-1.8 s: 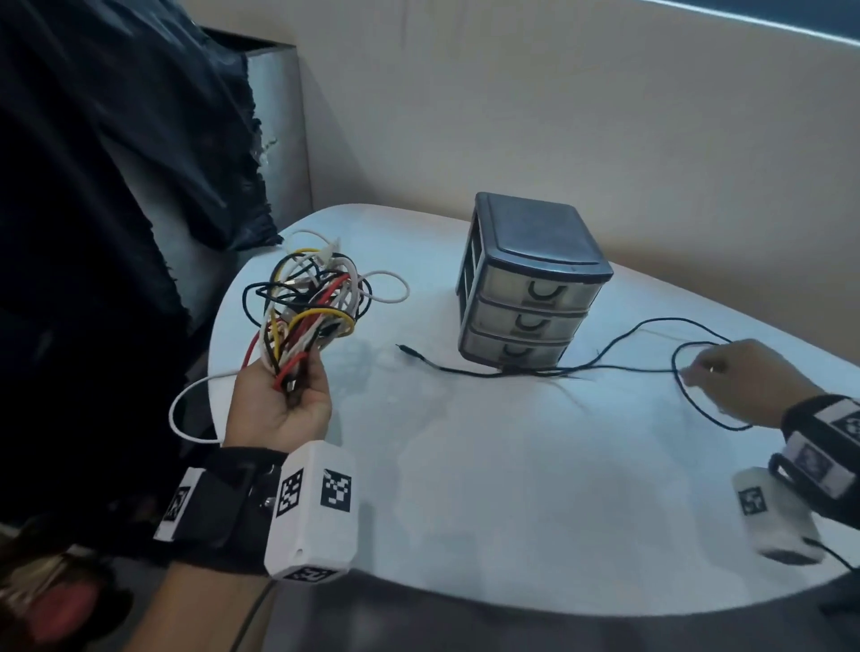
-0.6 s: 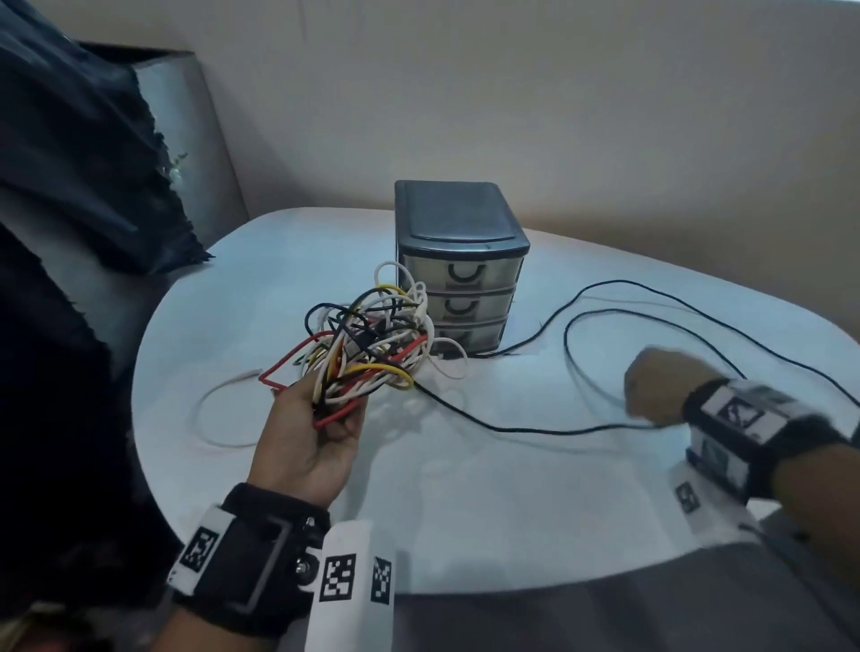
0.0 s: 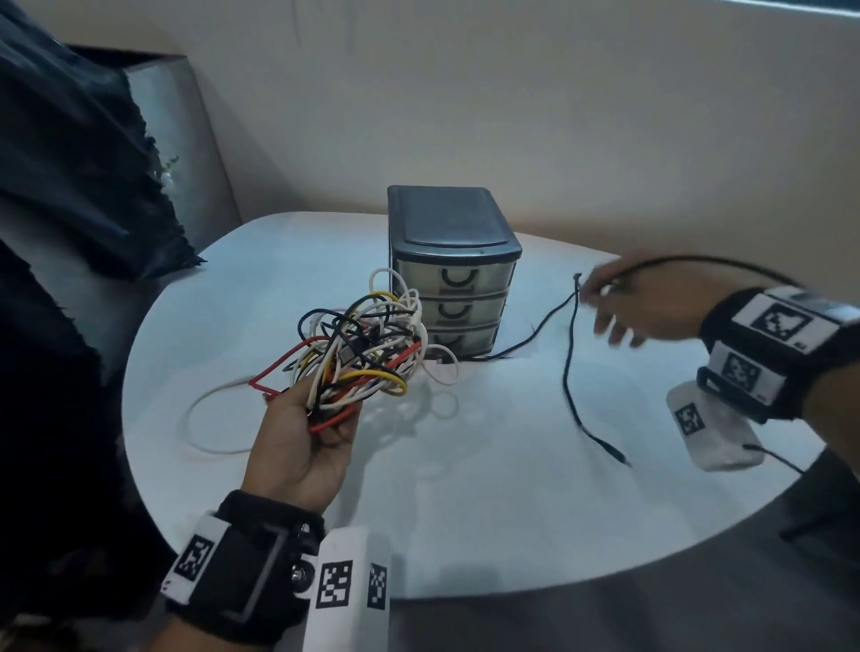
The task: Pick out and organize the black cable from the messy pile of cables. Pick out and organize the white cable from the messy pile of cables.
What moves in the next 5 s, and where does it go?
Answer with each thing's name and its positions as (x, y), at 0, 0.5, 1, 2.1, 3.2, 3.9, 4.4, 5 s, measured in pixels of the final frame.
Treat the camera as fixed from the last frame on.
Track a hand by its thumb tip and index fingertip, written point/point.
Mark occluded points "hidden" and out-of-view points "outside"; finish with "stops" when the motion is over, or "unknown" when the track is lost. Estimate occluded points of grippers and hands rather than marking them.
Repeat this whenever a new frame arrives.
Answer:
tangled bundle of colored cables: (363, 352) (371, 356) (372, 357) (396, 370) (392, 369) (391, 381) (363, 373) (386, 410)
long thin black cable: (580, 296) (634, 298) (618, 335) (650, 312) (592, 319) stops
left hand: (339, 369)/(345, 356) (348, 370)/(356, 365) (348, 375)/(355, 369) (371, 377)/(385, 370) (355, 367)/(371, 359) (354, 351)/(380, 345) (358, 385)/(356, 352) (358, 434)/(355, 375)
right hand: (589, 296)/(587, 312) (660, 337)/(660, 332) (700, 395)/(702, 404) (707, 322)/(700, 316) (471, 342)/(475, 347) (435, 407)/(429, 376) (468, 393)/(478, 336) (433, 409)/(427, 364)

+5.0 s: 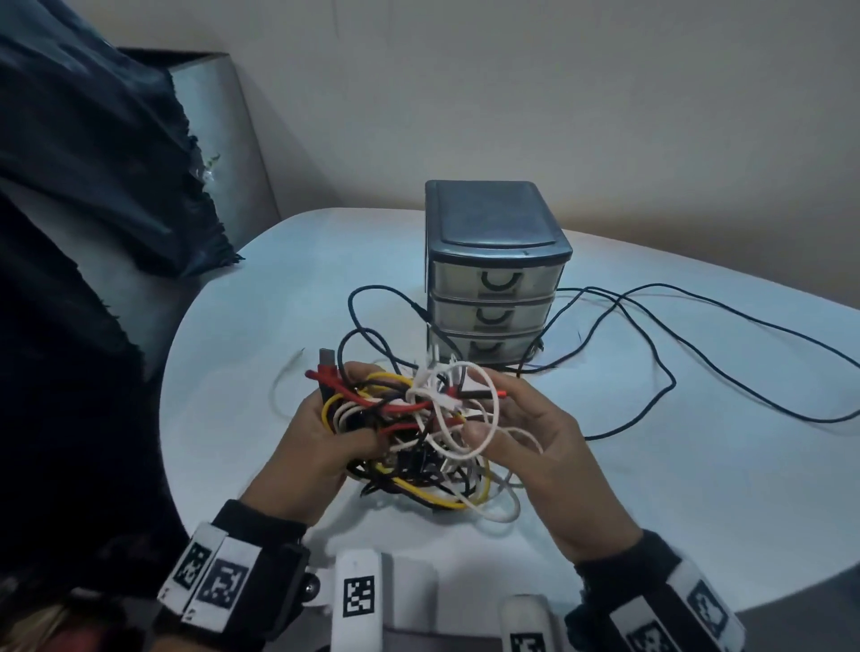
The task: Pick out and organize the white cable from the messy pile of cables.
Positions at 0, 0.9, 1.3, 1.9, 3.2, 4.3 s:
tangled bundle of colored cables: (419, 428) (422, 432) (423, 444) (415, 448) (402, 444) (365, 387)
black USB cable: (383, 289) (419, 292) (435, 297) (435, 325) (473, 411) (501, 467)
left hand: (388, 452)/(387, 386) (434, 417)/(436, 394) (428, 425)/(424, 372) (408, 445)/(429, 417) (405, 398)/(410, 401) (377, 390)/(358, 357)
right hand: (470, 430)/(465, 378) (489, 406)/(494, 380) (464, 421)/(459, 408) (486, 400)/(477, 385) (470, 438)/(473, 434) (516, 412)/(495, 409)

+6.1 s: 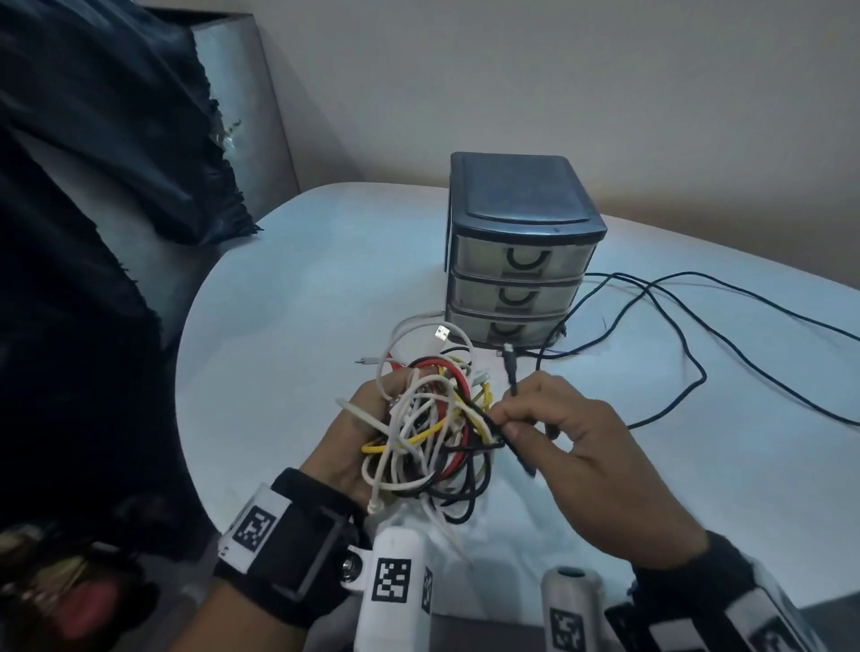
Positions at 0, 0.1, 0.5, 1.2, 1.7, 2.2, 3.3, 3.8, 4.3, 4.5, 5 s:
tangled bundle of colored cables: hidden (424, 415) (417, 392) (365, 368) (308, 356) (283, 348) (406, 379) (403, 381) (370, 363) (354, 356) (383, 358)
black USB cable: (511, 437) (512, 415) (515, 385) (487, 374) (496, 362) (544, 323) (452, 504) (548, 362) (573, 362) (540, 452) (565, 446)
right hand: (499, 421)/(480, 433) (514, 415)/(481, 398) (470, 418)/(542, 317) (510, 382)/(503, 412) (570, 385)/(555, 431) (630, 409)/(586, 405) (465, 420)/(458, 403) (617, 354)/(612, 353) (637, 342)/(655, 365) (603, 381)/(647, 334) (429, 429)/(425, 390)

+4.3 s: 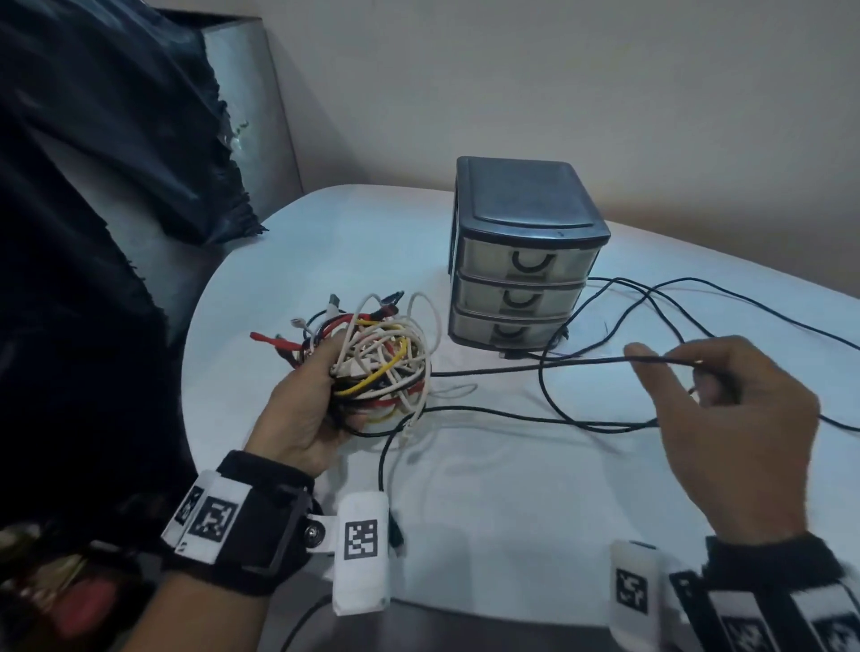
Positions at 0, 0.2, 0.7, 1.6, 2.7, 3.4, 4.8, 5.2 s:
tangled bundle of colored cables: (376, 363) (361, 355) (389, 358) (384, 352) (427, 347) (468, 372) (488, 379) (482, 368)
black USB cable: (578, 363) (544, 452) (569, 446) (493, 401) (514, 503) (564, 515) (520, 511) (502, 496)
left hand: (362, 323)/(385, 337) (347, 323)/(377, 334) (372, 320)/(408, 334) (360, 332)/(392, 325) (427, 353)/(420, 332) (484, 415)/(458, 342) (472, 420)/(482, 328) (466, 401)/(420, 350)
right hand: (641, 344)/(658, 367) (606, 382)/(650, 337) (436, 428)/(431, 389) (479, 406)/(486, 420) (497, 404)/(489, 378) (542, 342)/(520, 326) (526, 386)/(518, 366) (552, 373)/(551, 384)

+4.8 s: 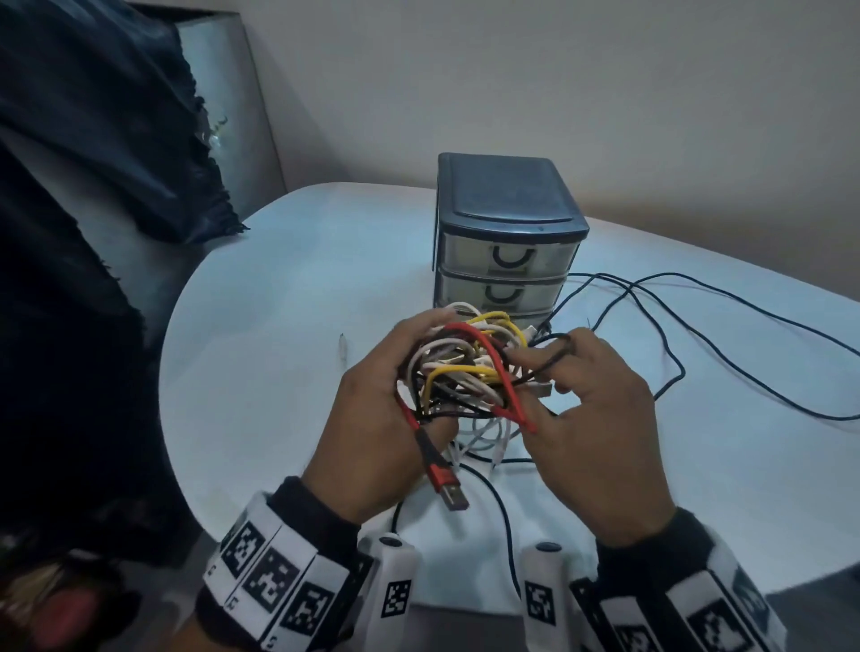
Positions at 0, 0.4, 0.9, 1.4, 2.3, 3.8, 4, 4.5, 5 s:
tangled bundle of colored cables: (468, 374) (463, 363) (448, 369) (444, 355) (457, 362) (437, 379) (434, 381) (434, 371) (424, 368)
black USB cable: (500, 504) (484, 491) (462, 524) (513, 508) (504, 507) (566, 354) (583, 355) (626, 330) (620, 341)
left hand: (453, 415)/(460, 322) (447, 396)/(402, 347) (445, 349)/(479, 380) (459, 371)/(422, 315) (461, 390)/(441, 323) (429, 370)/(426, 336) (431, 368)/(427, 330) (420, 363)/(418, 333) (413, 363)/(408, 331)
right hand: (506, 380)/(497, 360) (532, 366)/(530, 377) (501, 371)/(499, 377) (539, 361)/(533, 367) (521, 368)/(522, 375) (476, 421)/(484, 400) (503, 420)/(493, 423) (592, 339)/(582, 330) (556, 346)/(543, 369)

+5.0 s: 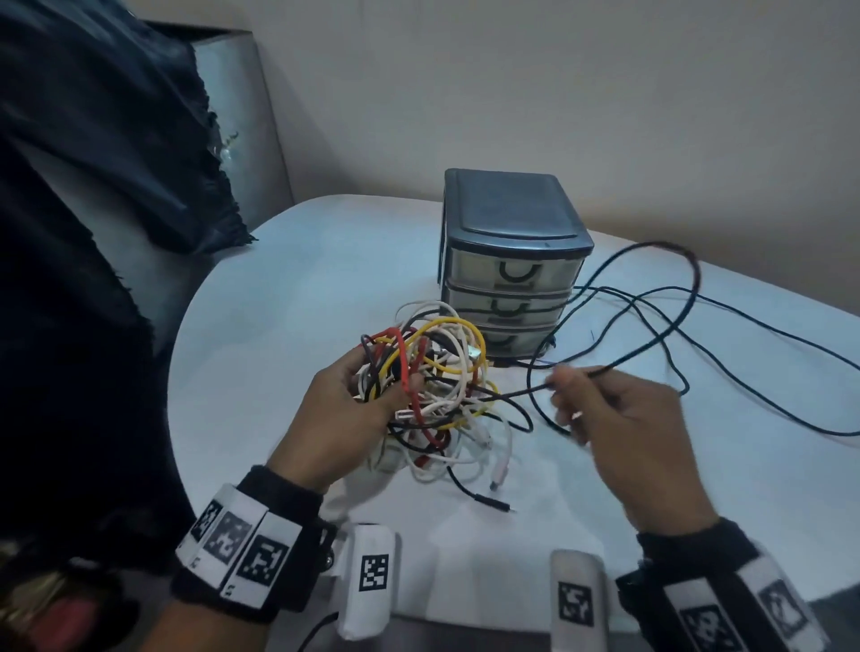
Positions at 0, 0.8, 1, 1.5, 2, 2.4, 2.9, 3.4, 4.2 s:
tangled bundle of colored cables: (430, 382) (408, 385) (411, 390) (377, 368) (434, 406) (427, 416) (437, 404) (447, 419) (462, 386)
black USB cable: (625, 358) (542, 384) (552, 390) (556, 422) (676, 416) (675, 418) (673, 419) (680, 422) (672, 426)
left hand: (420, 377)/(415, 345) (391, 360)/(390, 360) (407, 366)/(398, 351) (367, 368)/(355, 327) (413, 426)/(447, 356) (418, 429)/(458, 359) (453, 436)/(439, 376) (431, 424)/(429, 385) (466, 392)/(445, 388)
right hand: (561, 361)/(548, 384) (533, 406)/(514, 371) (530, 380)/(511, 383) (664, 360)/(643, 368) (523, 390)/(505, 342) (499, 410)/(473, 397) (431, 455)/(457, 374) (512, 404)/(511, 359) (462, 414)/(474, 412)

